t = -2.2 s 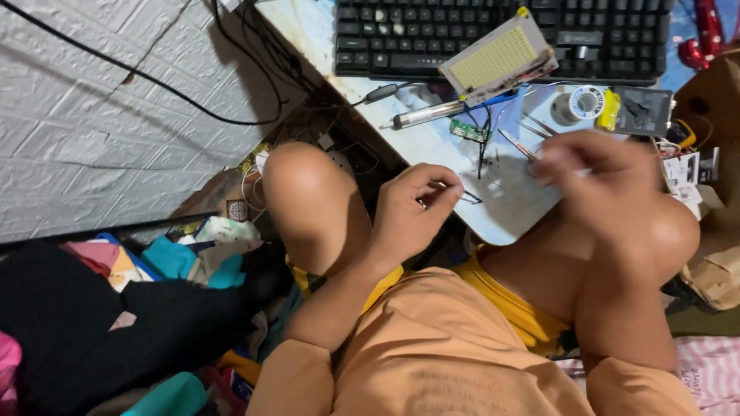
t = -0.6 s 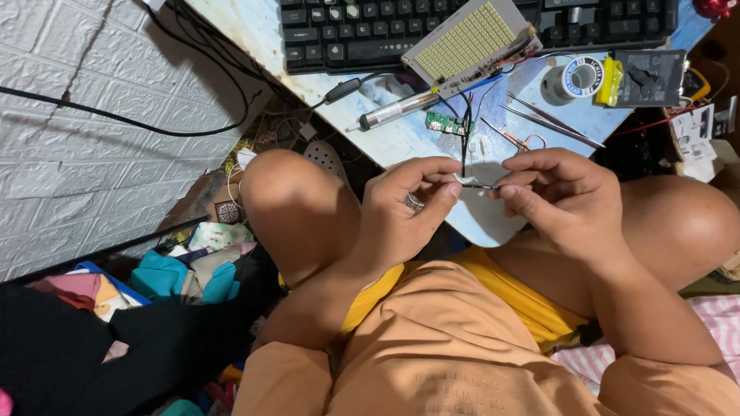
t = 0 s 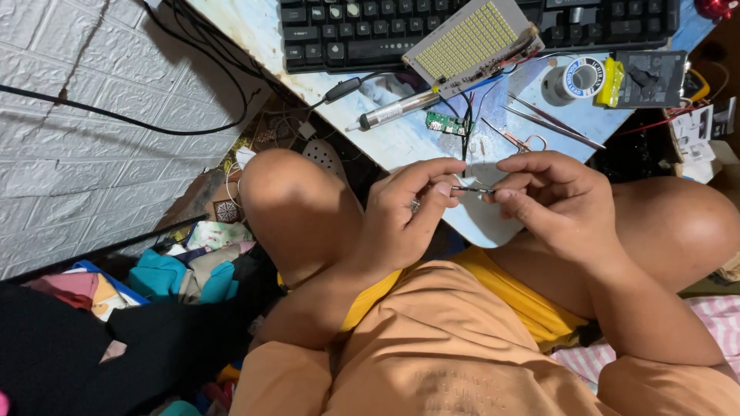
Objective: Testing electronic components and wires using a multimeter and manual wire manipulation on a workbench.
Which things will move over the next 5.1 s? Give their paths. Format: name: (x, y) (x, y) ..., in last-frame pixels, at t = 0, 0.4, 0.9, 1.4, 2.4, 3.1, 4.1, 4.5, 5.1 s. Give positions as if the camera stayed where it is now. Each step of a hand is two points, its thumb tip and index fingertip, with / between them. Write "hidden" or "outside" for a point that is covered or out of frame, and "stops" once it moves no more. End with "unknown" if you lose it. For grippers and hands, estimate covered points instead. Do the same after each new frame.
left hand: (445, 184)/(461, 168) (448, 183)/(461, 168) (448, 185)/(460, 167) (448, 183)/(456, 169) (449, 189)/(459, 172) (459, 197)/(466, 171) (452, 196)/(458, 192) (449, 200)/(452, 198) (392, 251)/(391, 250)
right hand: (504, 196)/(502, 165) (503, 195)/(499, 168) (504, 194)/(499, 169) (512, 192)/(506, 163) (506, 196)/(507, 160) (507, 195)/(510, 157) (506, 198)/(499, 168) (502, 199)/(497, 180) (554, 244)/(562, 240)

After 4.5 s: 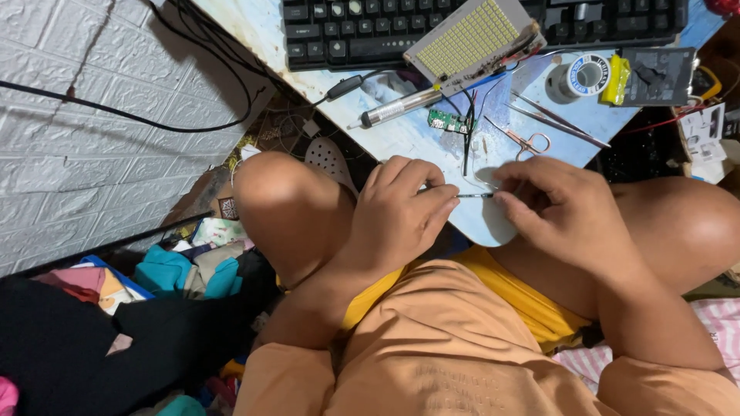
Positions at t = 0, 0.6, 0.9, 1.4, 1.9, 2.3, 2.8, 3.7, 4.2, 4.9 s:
thin red wire: hidden hidden hidden hidden hidden hidden hidden (461, 329) (406, 293) (396, 285)
left hand: (450, 198)/(453, 196) (393, 249)/(392, 248) (369, 247)/(365, 247) (405, 218)/(403, 215) (412, 233)/(411, 225) (408, 230)/(409, 231) (435, 309)/(435, 314) (422, 309)/(427, 288) (378, 270)/(387, 280) (418, 292)/(416, 303)
right hand: (503, 198)/(499, 178) (556, 243)/(564, 239) (619, 251)/(618, 237) (648, 215)/(642, 208) (662, 202)/(658, 189) (678, 215)/(673, 211) (451, 343)/(441, 303) (436, 296)/(429, 290) (438, 310)/(433, 325) (438, 313)/(433, 321)

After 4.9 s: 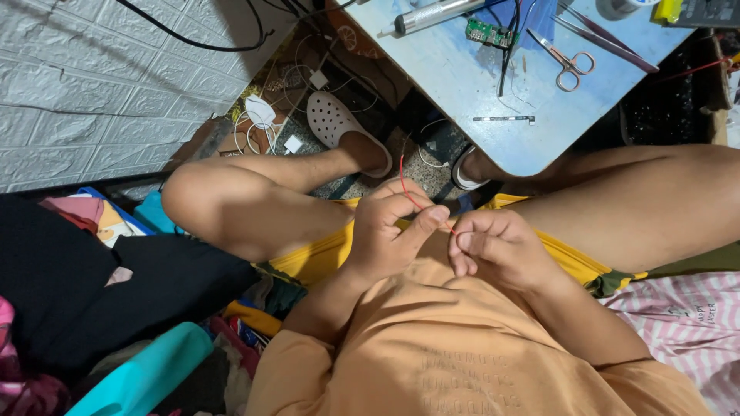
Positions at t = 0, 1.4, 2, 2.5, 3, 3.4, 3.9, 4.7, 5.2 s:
small rose-gold scissors: (564, 61) (564, 61) (555, 76) (606, 78) (576, 43) (550, 110) (545, 128) (586, 79) (557, 75)
left hand: (445, 206)/(440, 221) (454, 185)/(464, 178) (467, 168)/(474, 160) (480, 130)/(490, 122) (615, 35)/(639, 13) (586, 61)/(588, 70) (588, 84)/(580, 99) (547, 23)/outside (563, 18)/(573, 12)
right hand: (458, 240)/(451, 250) (577, 113)/(577, 114) (560, 101)/(575, 59) (587, 95)/(583, 89) (575, 67)/(550, 52) (559, 114)/(518, 121) (528, 140)/(538, 138) (562, 87)/(563, 68) (535, 98)/(561, 61)

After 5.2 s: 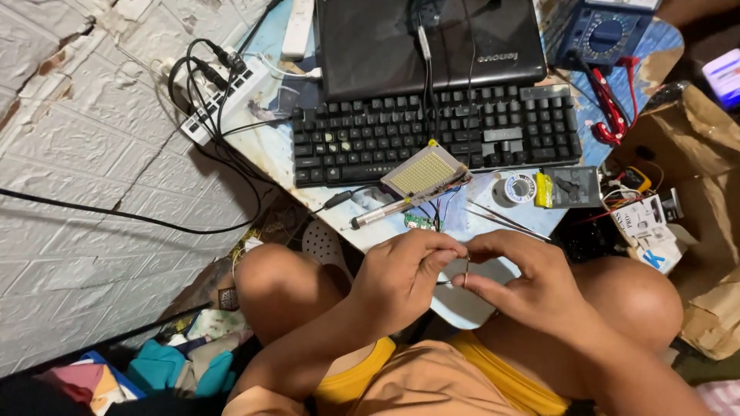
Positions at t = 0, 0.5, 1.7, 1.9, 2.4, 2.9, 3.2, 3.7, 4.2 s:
left hand: (450, 249)/(456, 242) (462, 255)/(466, 250) (465, 263)/(467, 253) (464, 265)/(465, 256) (464, 266)/(463, 258) (464, 267)/(462, 261) (463, 267)/(461, 261) (464, 269)/(461, 265) (465, 263)/(475, 253)
right hand: (457, 280)/(468, 255) (464, 272)/(466, 248) (468, 272)/(469, 253) (468, 274)/(470, 256) (472, 276)/(472, 260) (470, 275)/(471, 255) (472, 276)/(471, 256) (471, 283)/(473, 268) (464, 274)/(475, 261)

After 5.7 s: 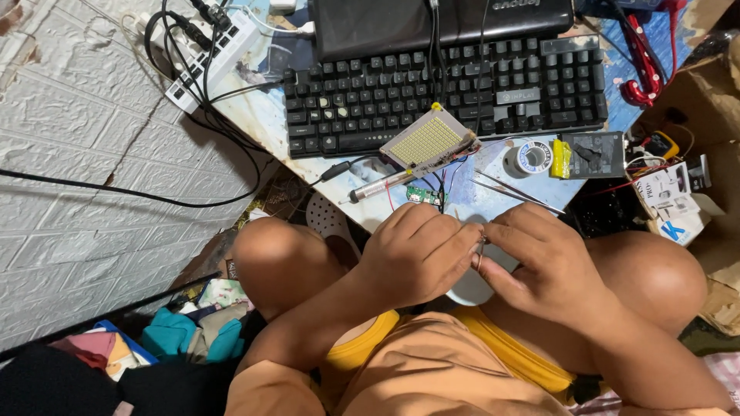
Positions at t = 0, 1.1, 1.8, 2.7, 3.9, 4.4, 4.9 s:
small rose-gold scissors: (480, 251) (475, 287) (483, 268) (511, 233) (543, 221) (543, 223) (513, 229)
thin red wire: hidden hidden hidden (455, 232) (435, 227) (472, 228) (486, 230)
left hand: (471, 245)/(476, 229) (465, 257)/(473, 257) (462, 254)/(463, 248) (451, 230)/(450, 222) (461, 230)/(468, 222) (480, 239)/(485, 252) (485, 256)/(471, 275)
right hand: (477, 258)/(480, 235) (494, 299)/(496, 294) (468, 285)/(468, 260) (488, 255)/(490, 232) (506, 239)/(524, 217) (506, 235)/(527, 216) (490, 247)/(507, 200)

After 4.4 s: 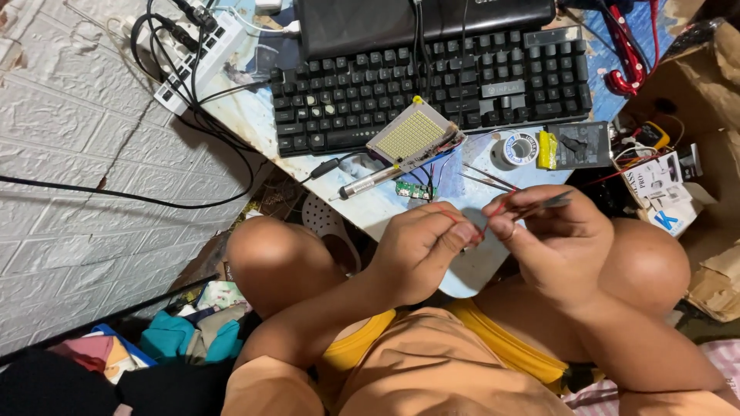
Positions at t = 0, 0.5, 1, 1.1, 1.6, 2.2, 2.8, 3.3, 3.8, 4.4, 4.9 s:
small rose-gold scissors: (530, 211) (501, 219) (496, 222) (493, 223) (488, 231) (482, 241) (483, 263) (473, 272) (472, 264) (472, 266) (507, 244)
thin red wire: (460, 218) (474, 220) (476, 225) (475, 227) (472, 231) (473, 237) (458, 239) hidden hidden hidden (468, 233)
left hand: (467, 228)/(473, 242) (472, 245)/(460, 265) (473, 240)/(470, 221) (472, 238)/(472, 222) (466, 235)/(467, 230) (467, 245)/(471, 242) (450, 234)/(460, 228) (447, 229)/(453, 240) (451, 228)/(453, 243) (455, 231)/(456, 247) (468, 234)/(474, 233)
right hand: (494, 224)/(514, 205) (479, 237)/(495, 190) (477, 242)/(503, 192) (475, 240)/(502, 191) (471, 248)/(492, 193) (473, 263)/(484, 203) (467, 271)/(470, 242) (460, 293)/(469, 278) (462, 289)/(472, 284) (460, 287)/(484, 289) (486, 261)/(493, 255)

